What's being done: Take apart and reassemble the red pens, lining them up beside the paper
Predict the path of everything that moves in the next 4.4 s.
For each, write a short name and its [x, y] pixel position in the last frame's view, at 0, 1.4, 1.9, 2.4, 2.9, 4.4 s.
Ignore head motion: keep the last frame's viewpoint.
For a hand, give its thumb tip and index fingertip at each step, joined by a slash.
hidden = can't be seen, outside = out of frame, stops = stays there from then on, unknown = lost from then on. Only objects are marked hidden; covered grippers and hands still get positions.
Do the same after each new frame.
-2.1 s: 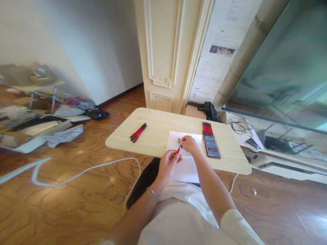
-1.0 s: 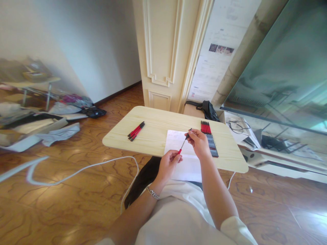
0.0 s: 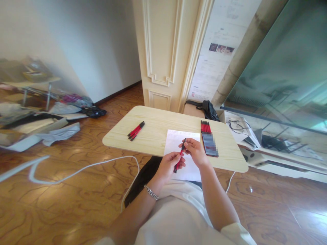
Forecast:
red pen: [179, 159] [180, 156] [181, 159] [181, 159] [181, 159] [201, 146]
black pen grip: [183, 147] [184, 149] [183, 149] [183, 150] [184, 150] [193, 154]
left hand: [181, 155]/[183, 157] [185, 157]/[183, 155] [185, 157]/[185, 156] [186, 159]/[185, 158] [186, 158]/[185, 159] [182, 153]/[180, 150]
right hand: [186, 143]/[183, 142] [187, 143]/[185, 145] [186, 144]/[184, 146] [185, 145]/[184, 147] [186, 144]/[182, 146] [212, 136]/[206, 142]

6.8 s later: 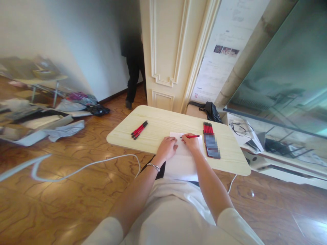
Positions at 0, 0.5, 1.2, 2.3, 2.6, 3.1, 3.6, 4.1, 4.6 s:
red pen: [192, 137] [192, 136] [201, 140] [200, 143] [189, 142] [195, 147] [219, 135] [215, 132] [213, 129]
black pen grip: [184, 137] [184, 137] [193, 145] [190, 147] [179, 137] [190, 136] [216, 129] [215, 127] [213, 124]
left hand: [177, 145]/[179, 141] [177, 145]/[179, 142] [177, 144]/[179, 142] [194, 152]/[196, 151] [187, 142]/[188, 141] [195, 144]/[195, 143] [191, 147]/[190, 145] [189, 148]/[188, 145] [187, 147]/[186, 145]
right hand: [184, 136]/[183, 137] [184, 137]/[183, 139] [198, 133]/[196, 133] [212, 137]/[210, 137] [198, 148]/[197, 146] [199, 153]/[196, 150] [220, 135]/[220, 135] [216, 134]/[216, 134] [215, 133]/[216, 134]

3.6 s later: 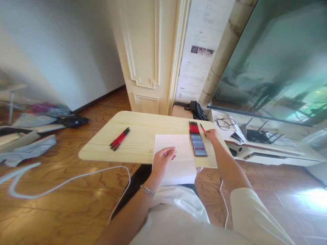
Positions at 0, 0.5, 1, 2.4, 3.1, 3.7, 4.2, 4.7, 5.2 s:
red pen: [205, 133] [201, 130] [199, 128] stops
red pen: [122, 140] [122, 140] [122, 140] [130, 139] [171, 152] [170, 154] stops
black pen grip: hidden hidden hidden [133, 132] [171, 145] [171, 145] [171, 145] [170, 143] [171, 147]
left hand: [176, 151]/[176, 148] [174, 153]/[173, 149] [171, 151]/[171, 149] [132, 143]/[129, 147] [171, 156]/[168, 157] [166, 154]/[164, 159] [163, 155]/[164, 160] [172, 150]/[175, 155] [174, 153]/[173, 160]
right hand: [205, 133]/[206, 133] [202, 132]/[202, 133] [201, 131]/[202, 132] [182, 156]/[181, 153] [178, 158]/[177, 154] [179, 152]/[177, 150] [169, 145]/[174, 146] [173, 145]/[168, 147] [172, 141]/[169, 145]

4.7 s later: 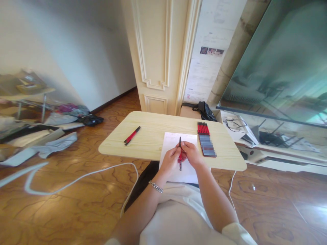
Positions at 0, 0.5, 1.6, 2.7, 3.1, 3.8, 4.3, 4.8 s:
red pen: [180, 155] [180, 154] [180, 161] [179, 162] [179, 162] [178, 162] [175, 165] [174, 165]
black pen grip: [180, 142] [181, 145] [181, 146] [181, 149] [181, 147] [181, 146] [182, 140] [176, 146]
left hand: [182, 148]/[184, 153] [184, 151]/[183, 158] [183, 153]/[185, 159] [183, 154]/[185, 159] [183, 154]/[185, 158] [183, 154]/[185, 155] [179, 156]/[181, 157] [176, 154]/[178, 155]
right hand: [183, 143]/[177, 145] [182, 140]/[179, 143] [184, 142]/[181, 143] [182, 144]/[180, 145] [183, 144]/[179, 144] [182, 144]/[180, 143] [181, 137]/[181, 138] [176, 141]/[177, 144]

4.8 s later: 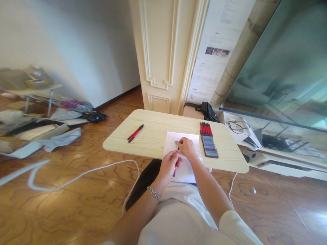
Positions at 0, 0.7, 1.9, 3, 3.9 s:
thin pen refill: [178, 146] [179, 151] [187, 146] stops
right hand: [179, 141]/[180, 143] [184, 141]/[185, 146] [186, 144]/[187, 146] [184, 153]/[179, 155] [191, 143]/[190, 144]

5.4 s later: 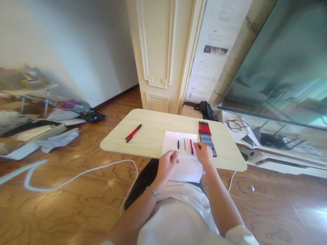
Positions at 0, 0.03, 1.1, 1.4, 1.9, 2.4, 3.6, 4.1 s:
red pen: [192, 146] [192, 146] [183, 153] [181, 153] stops
right hand: [195, 144]/[195, 147] [196, 145]/[195, 147] [186, 148]/[184, 149] [187, 146]/[185, 146] [189, 145]/[187, 145] [184, 148]/[183, 146] [185, 140]/[187, 143] [186, 140]/[187, 141]

